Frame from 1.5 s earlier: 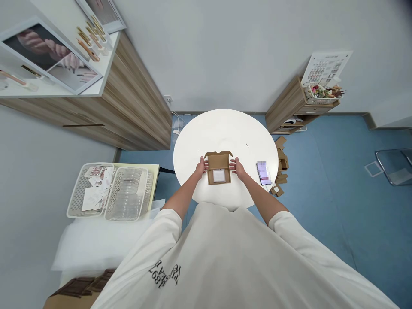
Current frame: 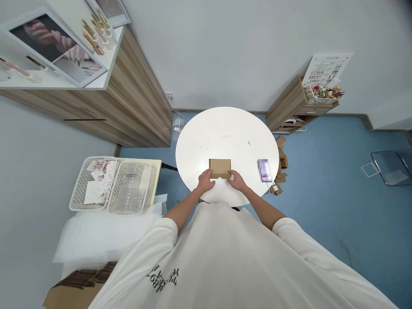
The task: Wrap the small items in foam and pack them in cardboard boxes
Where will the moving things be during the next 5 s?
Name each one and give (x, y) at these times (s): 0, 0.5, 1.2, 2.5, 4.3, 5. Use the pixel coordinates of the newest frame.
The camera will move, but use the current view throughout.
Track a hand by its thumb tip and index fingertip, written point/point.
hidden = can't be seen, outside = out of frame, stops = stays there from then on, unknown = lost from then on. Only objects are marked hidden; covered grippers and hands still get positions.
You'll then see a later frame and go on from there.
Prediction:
small brown cardboard box: (220, 168) (220, 166) (222, 163) (222, 164) (222, 172) (269, 175)
left hand: (214, 182)/(213, 170) (215, 173)/(213, 161) (213, 165)/(213, 158) (211, 173)/(212, 158) unknown
right hand: (228, 180)/(227, 171) (229, 174)/(231, 165) (233, 167)/(231, 159) (228, 173)/(232, 160) (230, 180)/(230, 176) (279, 185)/(279, 178)

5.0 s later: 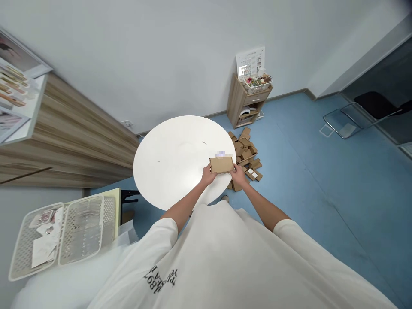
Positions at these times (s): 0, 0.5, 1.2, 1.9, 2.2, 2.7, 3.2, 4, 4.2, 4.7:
small brown cardboard box: (221, 165) (258, 156) hidden hidden hidden hidden hidden hidden hidden hidden
left hand: (216, 173)/(212, 164) (255, 165)/(251, 153) (249, 165)/(244, 154) (219, 170)/(213, 161) (198, 179)/(194, 169) (173, 190)/(169, 180) (162, 213)/(156, 207) (96, 245)/(92, 235) (84, 252)/(78, 242) (88, 247)/(84, 235)
right hand: (231, 171)/(231, 165) (266, 161)/(271, 156) (256, 164)/(255, 161) (229, 165)/(227, 162) (211, 172)/(210, 169) (188, 183)/(187, 179) (174, 198)/(171, 196) (108, 229)/(108, 226) (93, 234)/(93, 229) (92, 231)/(94, 229)

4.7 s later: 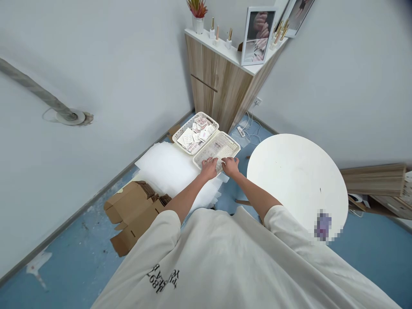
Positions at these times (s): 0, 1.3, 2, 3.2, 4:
clear plastic hinged case: hidden (219, 158) (264, 172) (286, 200) (290, 198)
left hand: (216, 170)/(220, 161) (213, 169)/(218, 161) (261, 173)/(263, 172) (282, 206)/(285, 200) (290, 195)/(290, 194)
right hand: (223, 163)/(221, 161) (224, 157)/(225, 156) (272, 175)/(270, 174) (295, 212)/(292, 205) (303, 202)/(296, 199)

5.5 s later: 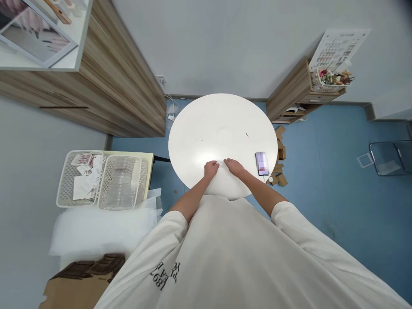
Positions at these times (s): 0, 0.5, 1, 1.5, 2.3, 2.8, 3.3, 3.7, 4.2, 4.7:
card of pink press-on nails: hidden hidden hidden hidden hidden hidden hidden hidden (79, 163) (75, 175)
left hand: (218, 165)/(219, 164) (215, 174)/(216, 168) (216, 179)/(217, 170) (212, 183)/(212, 172) (170, 187)/(167, 179) (108, 201)/(107, 193) (80, 188)/(79, 182) (79, 170)/(77, 165) (83, 169)/(80, 166) (81, 177)/(70, 171)
right hand: (229, 167)/(226, 165) (231, 168)/(229, 162) (223, 176)/(223, 167) (226, 179)/(226, 170) (192, 177)/(188, 171) (126, 191)/(122, 187) (93, 189)/(91, 186) (86, 183)/(84, 182) (94, 179)/(92, 177) (91, 182)/(89, 180)

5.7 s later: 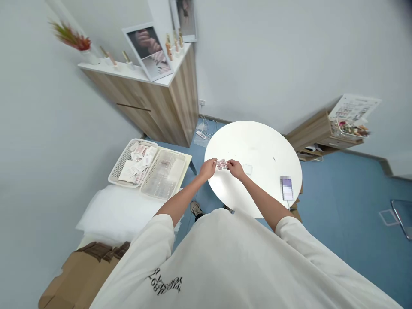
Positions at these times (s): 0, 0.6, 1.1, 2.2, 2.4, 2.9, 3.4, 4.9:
clear plastic hinged case: (247, 172) (247, 172) (247, 172) (247, 174) (248, 174) (248, 174) (247, 177) (231, 170)
card of pink press-on nails: (221, 164) (253, 177) (252, 179) (249, 177) (249, 177) (249, 177) (248, 177) (231, 170)
left hand: (215, 163)/(218, 160) (245, 177)/(248, 179) (245, 181)/(246, 180) (244, 175)/(243, 170) (245, 171)/(243, 166) (246, 172)/(246, 166) (243, 180)/(243, 174) (227, 186)/(230, 175)
right hand: (228, 164)/(226, 166) (259, 179)/(257, 177) (257, 182)/(257, 183) (257, 175)/(254, 172) (255, 173)/(254, 168) (260, 167)/(255, 168) (255, 177)/(253, 174) (233, 187)/(233, 174)

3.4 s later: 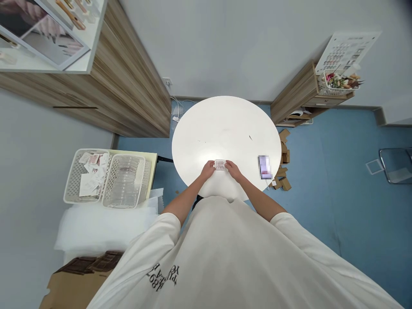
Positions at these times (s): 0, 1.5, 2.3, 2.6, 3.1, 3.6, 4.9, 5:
clear plastic hinged case: (220, 165) (202, 160) stops
card of pink press-on nails: (220, 165) (201, 160) stops
left hand: (214, 169)/(215, 162) (197, 180)/(201, 167) (200, 201)/(199, 186) (203, 216)/(200, 202) (170, 235)/(167, 221) (129, 249)/(128, 236) (128, 251)/(129, 236) (126, 251)/(128, 238)
right hand: (226, 164)/(226, 161) (205, 179)/(204, 165) (214, 199)/(215, 186) (217, 209)/(217, 196) (189, 225)/(187, 213) (146, 247)/(147, 234) (145, 232)/(148, 223) (142, 234)/(144, 227)

